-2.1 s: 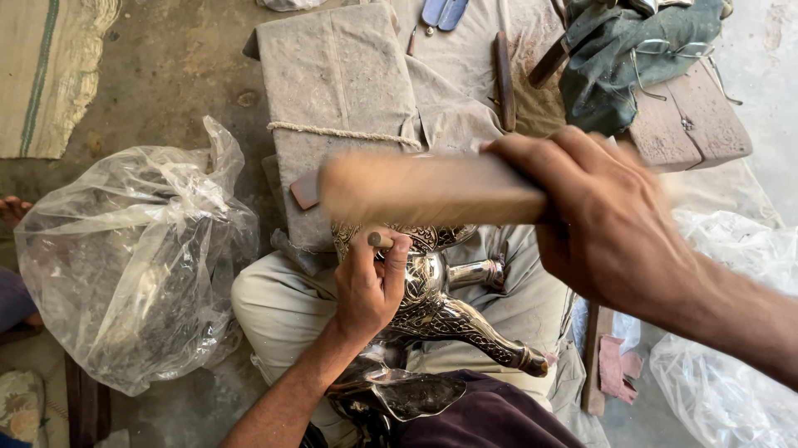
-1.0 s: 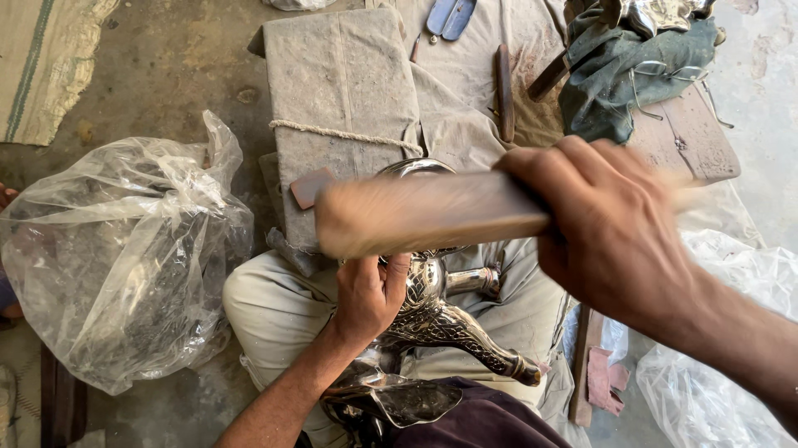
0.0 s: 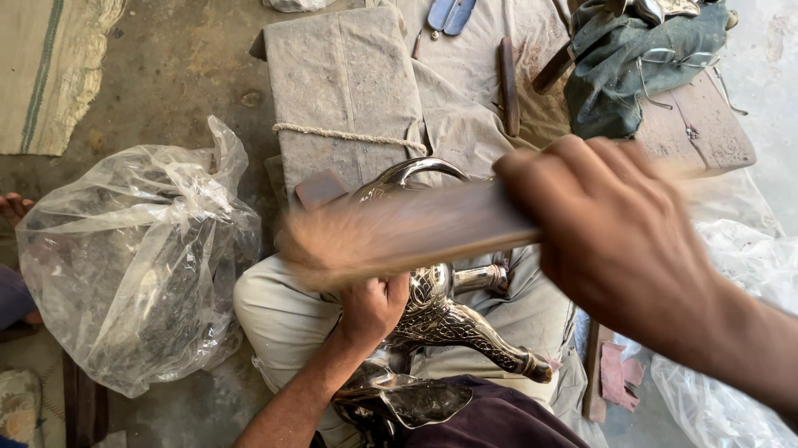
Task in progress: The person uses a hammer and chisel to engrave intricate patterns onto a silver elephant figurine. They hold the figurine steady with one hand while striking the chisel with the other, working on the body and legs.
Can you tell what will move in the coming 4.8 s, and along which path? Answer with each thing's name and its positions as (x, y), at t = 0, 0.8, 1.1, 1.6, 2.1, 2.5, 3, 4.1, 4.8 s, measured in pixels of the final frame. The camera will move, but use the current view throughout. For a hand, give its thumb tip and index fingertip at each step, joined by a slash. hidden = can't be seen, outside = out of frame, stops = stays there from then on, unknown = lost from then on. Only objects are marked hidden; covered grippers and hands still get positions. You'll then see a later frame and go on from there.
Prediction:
wooden mallet bar: (480, 218) (589, 245) (570, 242) (583, 241) (564, 251) (563, 259) (596, 263) (584, 205) (572, 128)
small metal chisel: hidden hidden hidden (445, 218) (474, 236) (478, 232) (480, 231) (426, 209) (413, 202)
engraved silver elephant figurine: (418, 299) (418, 299) (418, 299) (399, 286) (402, 289) (404, 290) (406, 291) (397, 287) (391, 285)
left hand: (402, 260)/(399, 268) (523, 357)/(527, 341) (594, 408)/(606, 388) (457, 236)/(466, 198) (466, 254)/(473, 229) (472, 250)/(474, 227) (469, 247)/(477, 231) (424, 227)/(433, 193) (415, 216)/(420, 185)
right hand: (523, 214)/(510, 184) (593, 283)/(598, 238) (580, 276)/(585, 235) (572, 278)/(592, 229) (566, 272)/(575, 238) (569, 278)/(578, 254) (580, 290)/(587, 262) (554, 253)/(580, 215) (555, 193)/(568, 150)

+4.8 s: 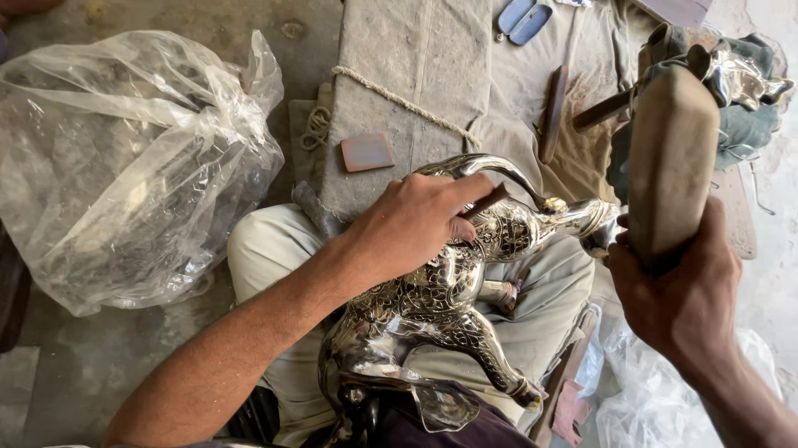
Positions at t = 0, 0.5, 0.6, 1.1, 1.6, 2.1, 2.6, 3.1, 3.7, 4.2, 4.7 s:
wooden mallet bar: (667, 187) (623, 209) (622, 204) (622, 184) (612, 179) (625, 199) (532, 171) (515, 189) (553, 195) (524, 190) (488, 190)
small metal chisel: (479, 205) (473, 207) (473, 206) (455, 201) (456, 204) (441, 213) (431, 216) (430, 225) (427, 227) (426, 226) (418, 231)
engraved silver elephant figurine: (421, 284) (422, 286) (421, 287) (431, 282) (431, 285) (431, 286) (431, 286) (433, 288) (438, 287) stops
left hand: (476, 221)/(492, 190) (472, 224)/(490, 189) (470, 223)/(487, 188) (467, 228)/(461, 201) (465, 229)/(461, 196) (454, 229)/(443, 213) (448, 235)/(433, 226) (448, 233)/(435, 229) (445, 237)/(431, 233) (445, 235)/(430, 230) (442, 241)/(429, 238)
right hand: (624, 243)/(652, 206) (627, 230)/(640, 183) (629, 230)/(634, 186) (656, 225)/(645, 177) (634, 199)/(631, 151) (623, 199)/(608, 155) (577, 186)/(560, 140) (550, 199)/(543, 170) (533, 175)/(522, 163) (529, 192)/(518, 160) (527, 187)/(514, 160)

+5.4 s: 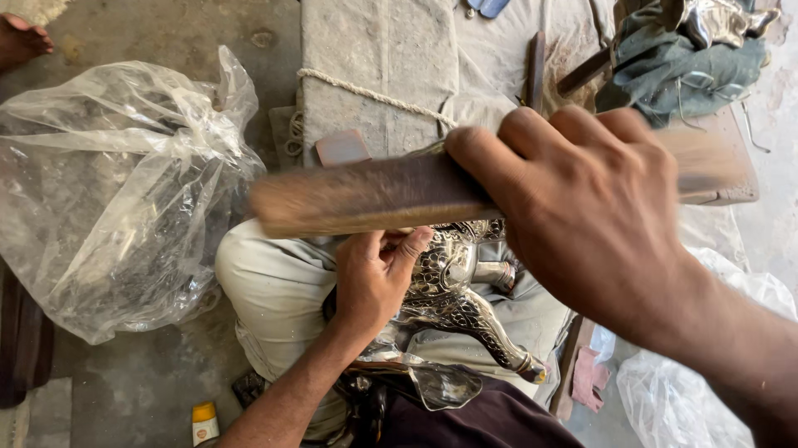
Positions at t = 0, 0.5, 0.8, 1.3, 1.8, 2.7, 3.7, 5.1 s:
wooden mallet bar: (493, 184) (495, 210) (453, 208) (555, 202) (456, 236) (449, 259) (559, 251) (631, 254)
engraved silver elephant figurine: (421, 284) (423, 290) (421, 289) (423, 281) (424, 283) (413, 295) (415, 290) (434, 266)
left hand: (428, 234)/(417, 229) (426, 243)/(419, 236) (424, 241)/(416, 235) (419, 246)/(417, 238) (416, 258)/(413, 250) (407, 266)/(402, 242) (414, 263)/(406, 239) (426, 270)/(421, 247)
right hand: (484, 173)/(471, 143) (488, 194)/(466, 167) (503, 202)/(486, 174) (484, 212)/(458, 167) (480, 233)/(464, 190) (501, 251)/(500, 215) (521, 252)/(526, 225) (541, 250)/(565, 231)

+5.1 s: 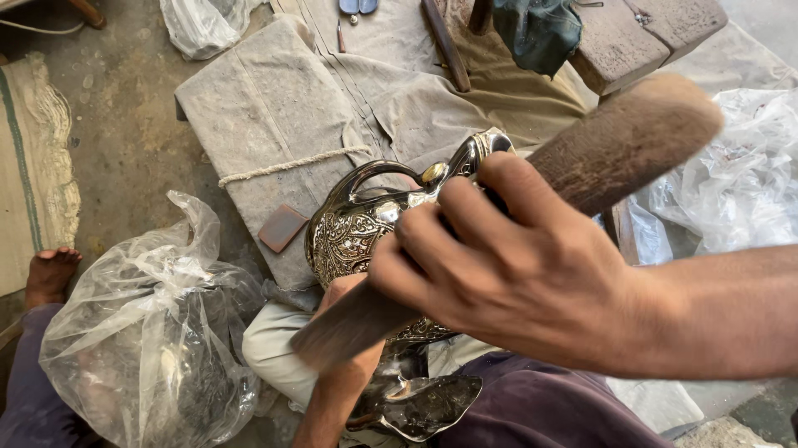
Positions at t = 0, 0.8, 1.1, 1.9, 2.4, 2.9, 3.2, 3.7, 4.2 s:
wooden mallet bar: (505, 224) (519, 234) (475, 249) (553, 216) (492, 242) (433, 295) (501, 231) (537, 212) (425, 278)
left hand: (386, 301)/(373, 282) (403, 306)/(393, 284) (392, 299)/(381, 281) (392, 297)/(381, 279) (393, 294)/(383, 277) (391, 292)/(381, 277) (392, 290)/(383, 276) (410, 298)/(385, 277) (411, 296)/(381, 277)
right hand: (418, 266)/(413, 247) (411, 256)/(434, 240) (419, 256)/(437, 244) (436, 246)/(452, 228) (448, 255)/(455, 237) (440, 258)/(443, 234) (451, 239)/(474, 230) (445, 240)/(462, 225) (445, 244)/(438, 232)

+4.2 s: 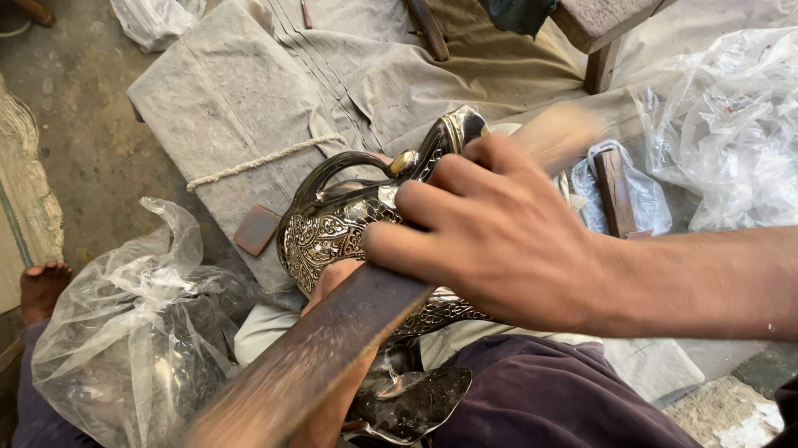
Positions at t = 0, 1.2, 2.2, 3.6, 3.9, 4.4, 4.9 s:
wooden mallet bar: (393, 286) (563, 219) (502, 327) (300, 255) (287, 275) (313, 247) (278, 262)
small metal chisel: hidden (321, 335) (365, 371) hidden hidden hidden hidden
engraved silver elephant figurine: (380, 280) (371, 292) (371, 292) (391, 287) (395, 279) (379, 297) (385, 290)
left hand: (398, 290)/(365, 274) (338, 336)/(328, 323) (372, 382)/(376, 361) (331, 257)/(322, 269) (335, 252)/(332, 258) (310, 266)/(305, 265) (317, 260)/(313, 251)
right hand: (413, 246)/(402, 235) (540, 273)/(555, 247) (495, 374)/(472, 312) (349, 240)/(250, 208) (303, 241)/(245, 243) (295, 223)/(239, 227) (284, 245)/(234, 237)

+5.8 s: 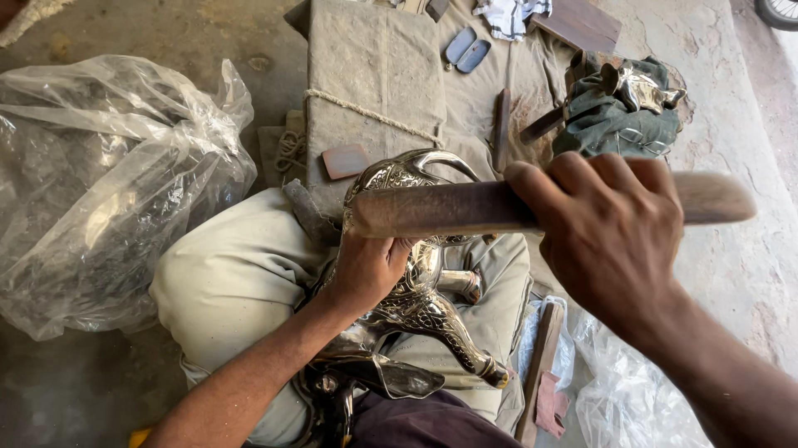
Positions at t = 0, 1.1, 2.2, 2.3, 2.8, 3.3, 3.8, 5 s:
wooden mallet bar: (549, 205) (545, 216) (511, 230) (535, 225) (508, 225) (508, 239) (537, 234) (542, 252)
engraved silver elephant figurine: (401, 286) (409, 287) (410, 286) (411, 286) (412, 287) (411, 289) (415, 281) (431, 281)
left hand: (424, 232)/(418, 220) (422, 243)/(418, 235) (415, 248)/(415, 245) (419, 249)/(419, 245) (424, 249)/(421, 238) (425, 253)/(425, 244) (434, 248)/(434, 240) (438, 244)/(429, 237)
right hand: (530, 193)/(528, 174) (547, 197)/(537, 181) (543, 219)/(535, 196) (545, 211)/(534, 194) (547, 219)/(540, 208) (541, 237)/(546, 212) (537, 231)/(539, 208) (559, 248)/(555, 230)

